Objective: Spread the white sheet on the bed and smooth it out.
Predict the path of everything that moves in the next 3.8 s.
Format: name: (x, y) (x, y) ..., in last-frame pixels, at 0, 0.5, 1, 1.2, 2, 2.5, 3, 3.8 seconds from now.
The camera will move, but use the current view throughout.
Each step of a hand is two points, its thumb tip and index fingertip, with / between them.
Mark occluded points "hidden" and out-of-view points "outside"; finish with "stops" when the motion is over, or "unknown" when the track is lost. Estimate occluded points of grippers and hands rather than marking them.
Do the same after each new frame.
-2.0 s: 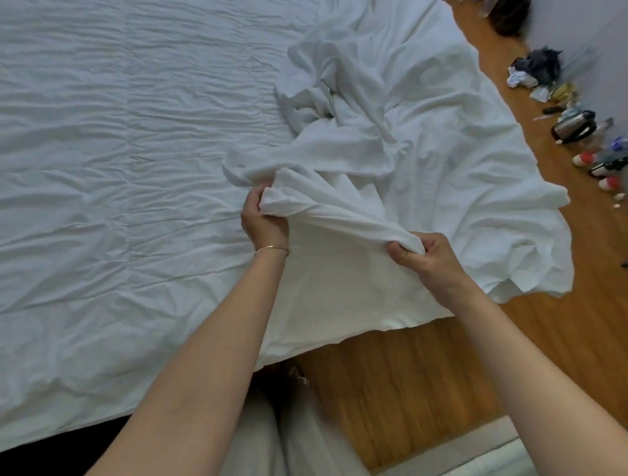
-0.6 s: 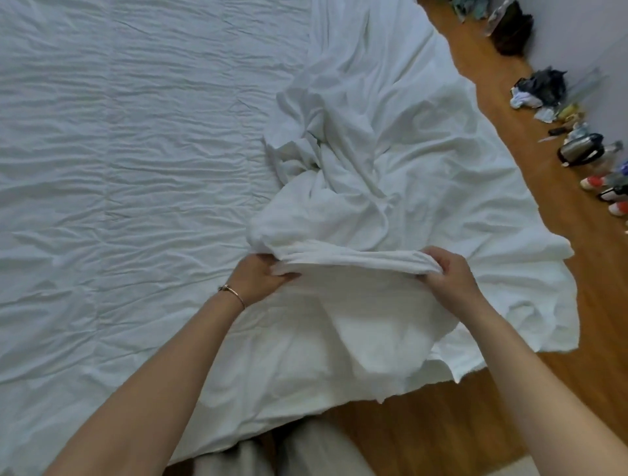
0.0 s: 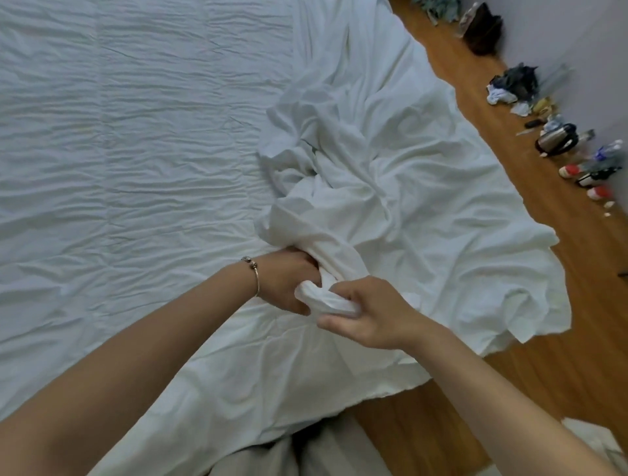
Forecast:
white bed sheet: (368, 186) (334, 182) (319, 192) (318, 191) (289, 193) (276, 189) (267, 203) (264, 212)
left hand: (311, 313)/(310, 298) (256, 248)/(250, 241) (274, 273)/(275, 270) (253, 234)/(252, 237) (195, 255)/(190, 248) (128, 220)/(134, 227) (37, 248)/(49, 256) (198, 299)/(216, 308)
right hand: (314, 319)/(339, 315) (314, 302)/(326, 260) (255, 298)/(284, 308) (322, 296)/(331, 299) (261, 276)/(249, 245) (309, 265)/(308, 250) (207, 311)/(200, 286) (230, 315)/(225, 318)

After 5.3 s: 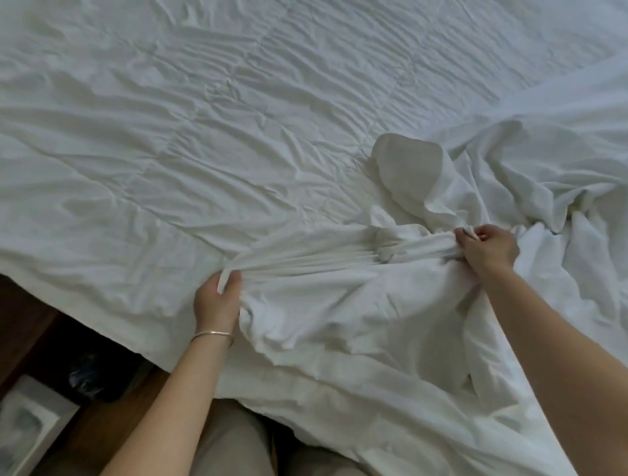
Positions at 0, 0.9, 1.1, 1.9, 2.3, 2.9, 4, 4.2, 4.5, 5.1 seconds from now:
white bed sheet: (461, 275) (437, 247) (409, 223) (289, 207) (254, 211) (175, 210) (57, 138) (25, 132) (25, 130) outside
left hand: (240, 272)/(245, 283) (176, 209)/(164, 214) (213, 199)/(194, 183) (72, 150)/(68, 151) (133, 199)/(104, 196) outside outside outside outside outside
right hand: (458, 231)/(463, 239) (377, 141)/(383, 127) (312, 192)/(290, 167) (176, 164)/(194, 164) (152, 200)/(152, 182) (141, 172)/(175, 176) outside outside outside outside

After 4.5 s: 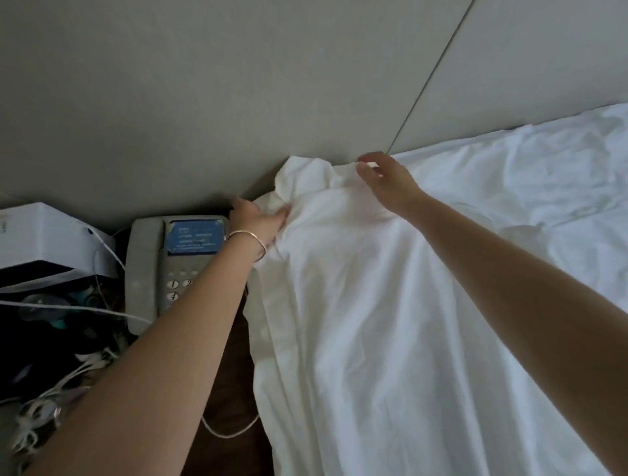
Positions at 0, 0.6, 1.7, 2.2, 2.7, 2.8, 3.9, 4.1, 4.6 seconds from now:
white bed sheet: (402, 324) (394, 333) (356, 309) (369, 313) (404, 356) (413, 385) outside outside outside
left hand: (293, 202)/(255, 212) (226, 245)/(196, 215) (205, 227)/(159, 204) (317, 232)/(285, 197) (314, 226)/(285, 197) (301, 223)/(283, 198) outside outside outside
right hand: (357, 172)/(362, 161) (315, 208)/(317, 171) (353, 156)/(367, 141) (321, 232)/(320, 215) (379, 252)/(388, 230) (382, 290)/(389, 262) outside outside outside

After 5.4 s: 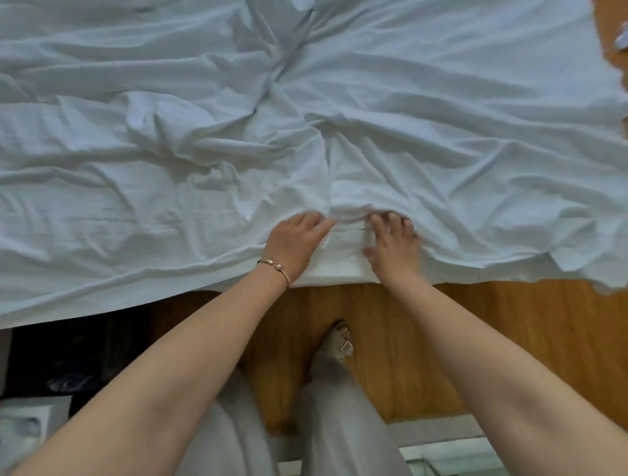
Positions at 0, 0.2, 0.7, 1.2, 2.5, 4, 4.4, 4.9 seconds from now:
white bed sheet: (314, 137) (323, 145) (317, 132) (377, 126) (501, 144) (613, 151) (620, 130) outside
left hand: (304, 239)/(327, 227) (304, 239)/(326, 221) (330, 230)/(321, 215) (322, 261)/(331, 240) (597, 258)/(576, 239) outside outside outside
right hand: (370, 254)/(375, 221) (405, 233)/(396, 233) (380, 217)/(376, 202) (444, 269)/(436, 257) (611, 265)/(608, 235) outside outside outside

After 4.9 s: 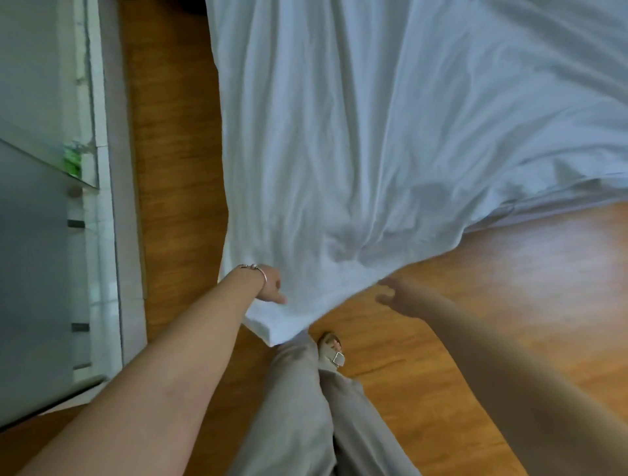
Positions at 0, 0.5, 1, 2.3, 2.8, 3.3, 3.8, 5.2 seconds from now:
white bed sheet: (378, 118) (401, 74) (401, 74) (569, 119) (559, 120) (571, 111) (546, 112) outside
left hand: (283, 301)/(269, 290) (414, 218)/(413, 219) (622, 162)/(617, 157) (569, 188)/(558, 168) (543, 179)/(540, 174) (580, 208)/(565, 180) (579, 243)/(557, 233) outside
right hand: (374, 298)/(380, 282) (456, 221)/(454, 213) outside (603, 180)/(601, 176) (596, 174)/(594, 172) (619, 200)/(608, 171) (614, 229)/(588, 220) outside

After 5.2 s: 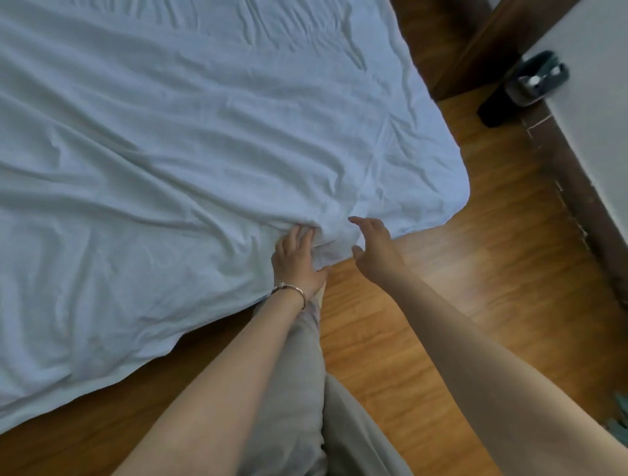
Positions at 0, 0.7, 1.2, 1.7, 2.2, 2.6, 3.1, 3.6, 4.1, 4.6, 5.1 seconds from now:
white bed sheet: (167, 186) (233, 129) (282, 129) (313, 158) (302, 108) (271, 121) (240, 75) (268, 45) (274, 25) outside outside
left hand: (328, 267)/(311, 231) (348, 174)/(342, 150) (400, 178)/(392, 155) (464, 219)/(451, 209) (432, 95)/(410, 89) (357, 70)/(322, 65) (316, 19)/(326, 36) (342, 3)/(345, 20) outside outside outside
right hand: (358, 247)/(351, 218) (382, 114)/(353, 105) (437, 124)/(408, 116) (496, 189)/(463, 178) (446, 68)/(421, 73) (370, 40)/(348, 56) (288, 16)/(280, 30) outside outside outside outside

